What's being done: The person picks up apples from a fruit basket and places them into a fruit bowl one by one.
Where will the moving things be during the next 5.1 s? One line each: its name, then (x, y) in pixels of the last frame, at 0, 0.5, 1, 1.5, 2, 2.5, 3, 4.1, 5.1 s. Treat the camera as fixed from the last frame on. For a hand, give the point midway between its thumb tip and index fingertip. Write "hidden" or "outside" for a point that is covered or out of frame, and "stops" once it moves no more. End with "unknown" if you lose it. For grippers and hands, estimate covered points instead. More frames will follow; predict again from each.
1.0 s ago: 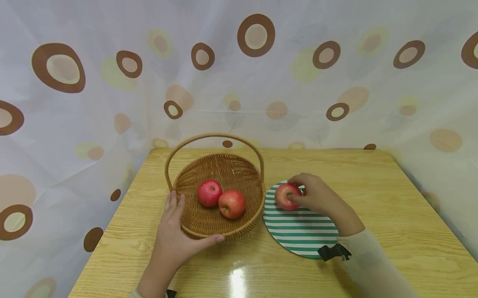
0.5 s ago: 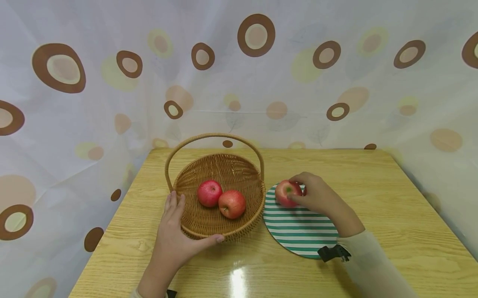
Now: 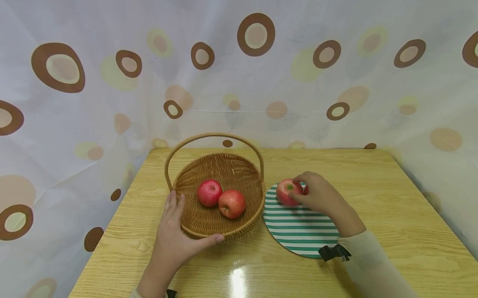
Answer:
right hand: (294, 187) (296, 187) (296, 187) (294, 187) (286, 189) (282, 188) (276, 189) (267, 193) (252, 198)

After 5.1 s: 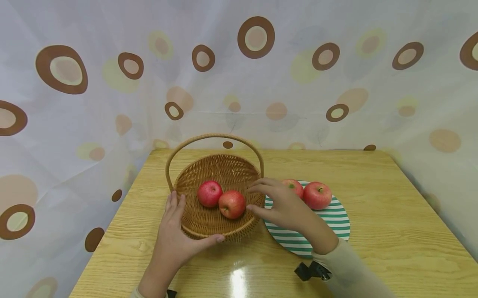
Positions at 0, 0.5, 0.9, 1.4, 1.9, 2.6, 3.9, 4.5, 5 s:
right hand: (252, 199) (247, 198) (243, 196) (238, 197) (235, 197) (231, 199) (228, 198) (227, 199) (225, 203)

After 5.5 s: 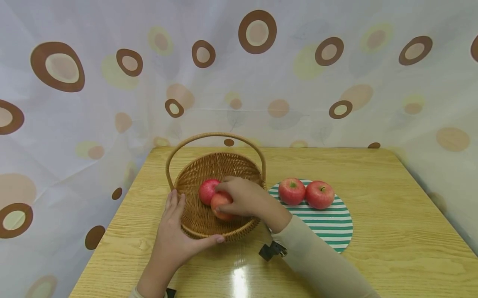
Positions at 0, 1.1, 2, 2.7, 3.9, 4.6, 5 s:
orange-red apple: (225, 206) (228, 204) (228, 201) (238, 194) (257, 194) (269, 195) (277, 197)
right hand: (222, 199) (227, 197) (228, 195) (238, 187) (260, 186) (272, 187) (280, 189)

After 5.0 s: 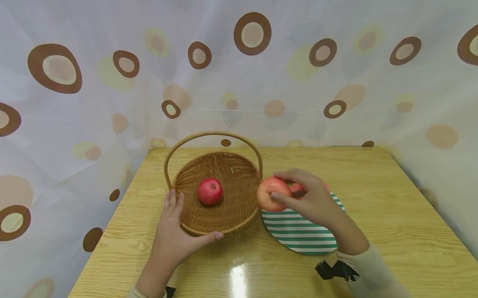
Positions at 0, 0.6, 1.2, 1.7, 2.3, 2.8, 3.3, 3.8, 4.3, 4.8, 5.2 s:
orange-red apple: (273, 195) (287, 200) (300, 209) (308, 215) (315, 218) (319, 219) (323, 218) (326, 216) stops
right hand: (276, 187) (288, 192) (300, 200) (308, 204) (315, 206) (319, 206) (324, 204) (329, 203) stops

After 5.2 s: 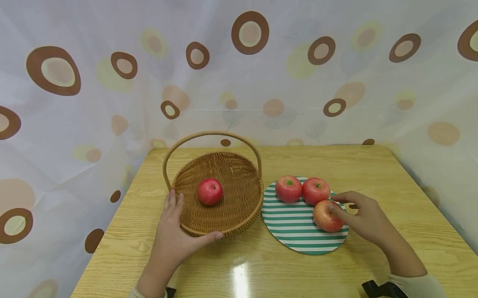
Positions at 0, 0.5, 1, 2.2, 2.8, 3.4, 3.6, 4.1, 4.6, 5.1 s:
right hand: (331, 201) (329, 202) (324, 202) (309, 200) (296, 199) (284, 198) (280, 199) (271, 199) (262, 199) (253, 198)

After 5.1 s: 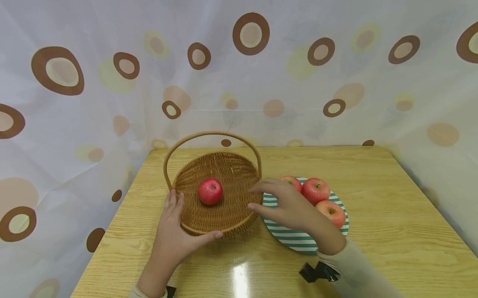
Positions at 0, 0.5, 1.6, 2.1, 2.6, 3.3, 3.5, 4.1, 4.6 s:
right hand: (253, 198) (245, 199) (233, 202) (228, 199) (225, 198) (220, 195) (219, 195) (214, 196) (213, 194)

